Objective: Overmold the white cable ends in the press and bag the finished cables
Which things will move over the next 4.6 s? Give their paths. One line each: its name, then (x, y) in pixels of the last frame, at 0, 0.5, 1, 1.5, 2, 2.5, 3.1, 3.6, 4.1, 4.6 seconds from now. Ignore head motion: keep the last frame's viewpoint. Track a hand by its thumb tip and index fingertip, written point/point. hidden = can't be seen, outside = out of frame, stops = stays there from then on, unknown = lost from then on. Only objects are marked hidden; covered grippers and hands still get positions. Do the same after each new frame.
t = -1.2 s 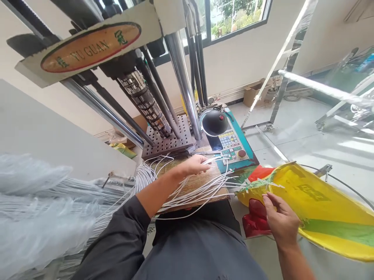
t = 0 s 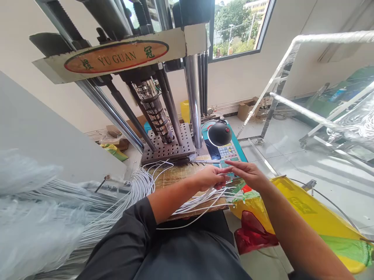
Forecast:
dark metal fixture bar: (205, 162) (198, 160) (193, 167) (191, 168) (189, 170) (190, 170) (194, 171) stops
small bunch of white cables: (222, 179) (115, 184) (183, 185) (186, 180) (191, 179) (189, 178) (189, 177) (189, 177) (188, 178) (189, 180)
left hand: (234, 179)/(228, 183) (110, 176)/(110, 181) (182, 188)/(184, 187) (188, 180)/(190, 183) (194, 180)/(193, 185) (191, 180)/(193, 182) (192, 178)/(191, 182) (192, 178)/(190, 182) (191, 179)/(189, 182) (188, 181)/(190, 184)
right hand: (232, 169)/(224, 163) (208, 163)/(203, 158) (200, 175)/(195, 175) (196, 176)/(192, 169) (193, 172)/(190, 170) (195, 173)/(192, 169) (196, 181)/(191, 170) stops

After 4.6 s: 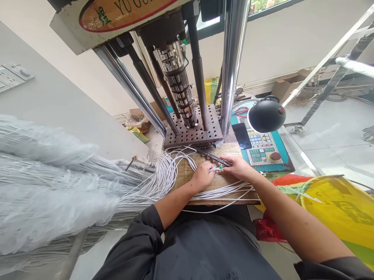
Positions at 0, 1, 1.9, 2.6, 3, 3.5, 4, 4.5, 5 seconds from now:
left hand: (213, 170)/(215, 173) (214, 158)/(214, 166) (220, 166)/(211, 173) (219, 165)/(213, 172) (218, 165)/(215, 171) (217, 164)/(214, 171) (217, 164)/(214, 170) (213, 167)/(212, 167) (213, 168)/(211, 170)

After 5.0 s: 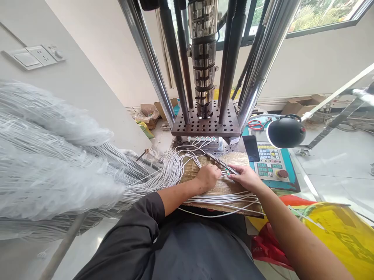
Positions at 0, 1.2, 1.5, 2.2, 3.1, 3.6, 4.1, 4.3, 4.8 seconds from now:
left hand: (220, 174)/(218, 175) (220, 173)/(220, 175) (221, 172)/(220, 175) (222, 169)/(220, 172) (216, 168)/(216, 172) stops

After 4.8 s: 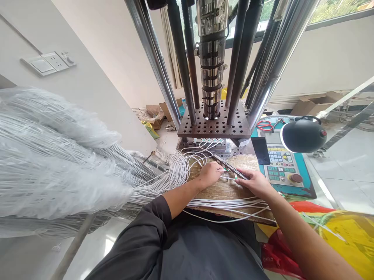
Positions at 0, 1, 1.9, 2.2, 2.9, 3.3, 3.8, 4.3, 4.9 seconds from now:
left hand: (222, 170)/(224, 173) (230, 174)/(231, 171) (226, 175)/(225, 177) (225, 175)/(223, 178) (225, 176)/(222, 179) (228, 176)/(225, 179) (231, 177)/(228, 179) (227, 176)/(225, 179) (228, 177)/(225, 180)

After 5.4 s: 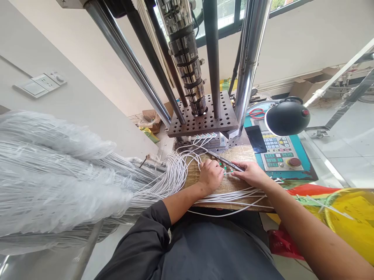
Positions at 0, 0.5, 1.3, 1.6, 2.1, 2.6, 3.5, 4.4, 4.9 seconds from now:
small bunch of white cables: (222, 172) (222, 172) (218, 172) (215, 171) stops
left hand: (223, 170)/(221, 173) (224, 174)/(223, 169) (218, 172)/(224, 170) (209, 168)/(215, 169) (205, 165)/(203, 169) (215, 166)/(215, 169) (212, 161)/(213, 165) (211, 161)/(212, 165) (220, 167)/(218, 159)

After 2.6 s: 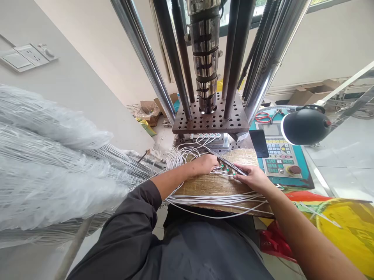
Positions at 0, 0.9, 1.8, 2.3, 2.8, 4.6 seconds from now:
left hand: (217, 167)/(217, 170) (214, 162)/(215, 166) (214, 161)/(214, 166) (223, 168)/(221, 160) (225, 169)/(223, 159) (208, 142)/(209, 144)
right hand: (235, 175)/(231, 165) (234, 175)/(231, 165) (235, 175)/(231, 165) (235, 176)/(231, 165) (237, 177)/(234, 166) (216, 138)/(214, 138)

